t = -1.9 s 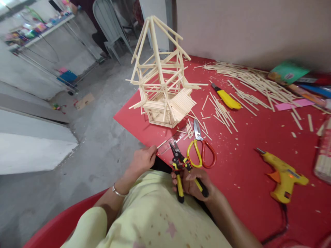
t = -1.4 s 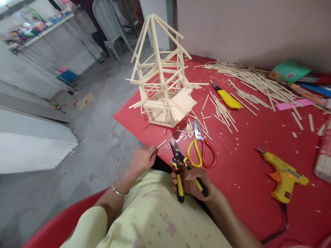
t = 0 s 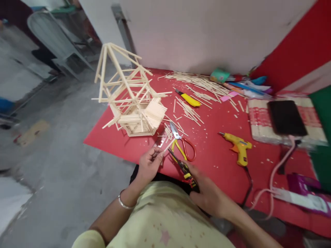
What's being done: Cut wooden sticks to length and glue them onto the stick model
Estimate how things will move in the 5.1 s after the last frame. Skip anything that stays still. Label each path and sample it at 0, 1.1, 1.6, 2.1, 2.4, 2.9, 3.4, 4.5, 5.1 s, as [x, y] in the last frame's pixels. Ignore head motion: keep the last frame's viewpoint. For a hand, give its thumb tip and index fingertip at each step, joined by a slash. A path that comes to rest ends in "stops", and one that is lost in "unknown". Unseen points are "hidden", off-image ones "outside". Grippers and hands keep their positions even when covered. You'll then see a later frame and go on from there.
yellow and black wire cutters: [185, 172] [186, 164] [188, 167] [189, 171] [190, 167] [190, 164] [184, 164] hidden [197, 151]
short wooden stick: [168, 146] [183, 147] [184, 149] [185, 153] [180, 147] hidden hidden hidden hidden
left hand: [164, 153]/[164, 155] [175, 150]/[174, 156] [175, 154]/[175, 159] [175, 162]/[173, 166] [172, 149]/[171, 157] [173, 132]/[173, 138] [174, 143]/[175, 143] [191, 109]/[187, 109] [183, 140]/[184, 138]
right hand: [193, 193]/[181, 162] [190, 182]/[183, 152] [193, 183]/[186, 152] [194, 184]/[187, 155] [196, 189]/[184, 157] [194, 184]/[180, 162] [200, 185]/[178, 169] unknown

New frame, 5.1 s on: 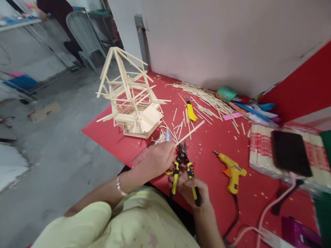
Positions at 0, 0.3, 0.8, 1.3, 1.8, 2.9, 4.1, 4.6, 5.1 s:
yellow and black wire cutters: [183, 165] [171, 159] [182, 150] [182, 143] [164, 164] stops
long wooden stick: [188, 134] [151, 152] [157, 143] [147, 137] [136, 152] stops
scissors with red and yellow handles: [169, 139] [169, 139] [169, 139] [177, 133] [183, 138] stops
small clear plastic ruler: [142, 156] [150, 147] stops
left hand: [172, 149]/[174, 148] [142, 158]/[143, 150] [147, 146]/[151, 142] [137, 142]/[140, 139] [131, 155]/[130, 158] [135, 153]/[131, 160] stops
right hand: [187, 182]/[181, 176] [173, 174]/[163, 160] [182, 163]/[176, 145] [180, 159]/[173, 144] [169, 173]/[167, 154] stops

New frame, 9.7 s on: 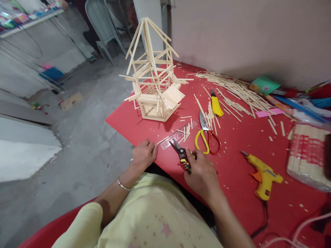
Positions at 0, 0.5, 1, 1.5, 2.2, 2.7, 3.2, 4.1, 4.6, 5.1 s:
yellow and black wire cutters: [184, 158] [185, 164] [183, 160] [183, 161] [188, 164] [190, 166] [188, 144] [186, 157] stops
long wooden stick: [155, 145] [167, 144] [174, 143] [177, 143] [180, 147] [177, 142] [164, 137] [160, 142] stops
left hand: [156, 145]/[152, 150] [166, 145]/[160, 153] [171, 144]/[165, 152] [171, 144]/[165, 150] [176, 149]/[169, 158] [175, 144]/[175, 150] [164, 138]/[170, 137] [155, 145]/[159, 143] [157, 147]/[160, 145] [158, 146]/[159, 144]
right hand: [190, 168]/[187, 149] [189, 182]/[184, 154] [185, 176]/[180, 150] [185, 174]/[182, 150] [190, 176]/[187, 156] [191, 182]/[184, 162] [188, 152]/[179, 144] [193, 164]/[193, 148] stops

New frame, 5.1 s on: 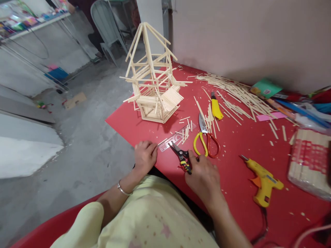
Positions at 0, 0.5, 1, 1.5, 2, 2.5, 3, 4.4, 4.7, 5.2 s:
yellow and black wire cutters: [185, 161] [184, 160] [184, 160] [184, 160] [184, 160] [184, 160] [184, 160] [170, 157] [171, 158] [178, 162]
long wooden stick: [160, 143] [160, 144] [160, 143] [160, 144] [160, 143] [160, 143] [159, 143] [163, 140] [164, 141] [170, 146]
left hand: [156, 147]/[158, 145] [156, 147]/[157, 147] [157, 147]/[158, 147] [156, 147]/[158, 147] [156, 147]/[158, 147] [156, 147]/[158, 147] [156, 146]/[156, 146] [159, 142]/[159, 143] [159, 144]/[160, 145] [165, 149]/[164, 155]
right hand: [191, 166]/[192, 151] [191, 167]/[192, 152] [191, 167]/[192, 151] [191, 167]/[192, 151] [191, 167]/[192, 151] [191, 167]/[191, 151] [191, 167]/[191, 151] [172, 169]/[175, 146] [173, 170]/[174, 147] [180, 175]/[179, 150]

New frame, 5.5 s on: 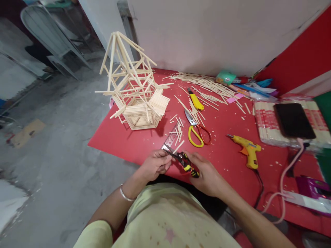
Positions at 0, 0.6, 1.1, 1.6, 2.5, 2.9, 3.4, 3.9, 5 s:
yellow and black wire cutters: [186, 163] [190, 166] [190, 152] [187, 160] stops
long wooden stick: [175, 150] [168, 146] [153, 141] [159, 147] stops
left hand: [173, 156]/[173, 160] [169, 148]/[171, 148] [155, 143]/[157, 141] [159, 148]/[160, 144] [156, 155]/[158, 152] stops
right hand: [193, 174]/[182, 152] [195, 183]/[187, 176] [190, 163]/[188, 157] [195, 171]/[187, 168] [194, 169]/[187, 172] [194, 168]/[188, 172] [194, 168]/[185, 170] stops

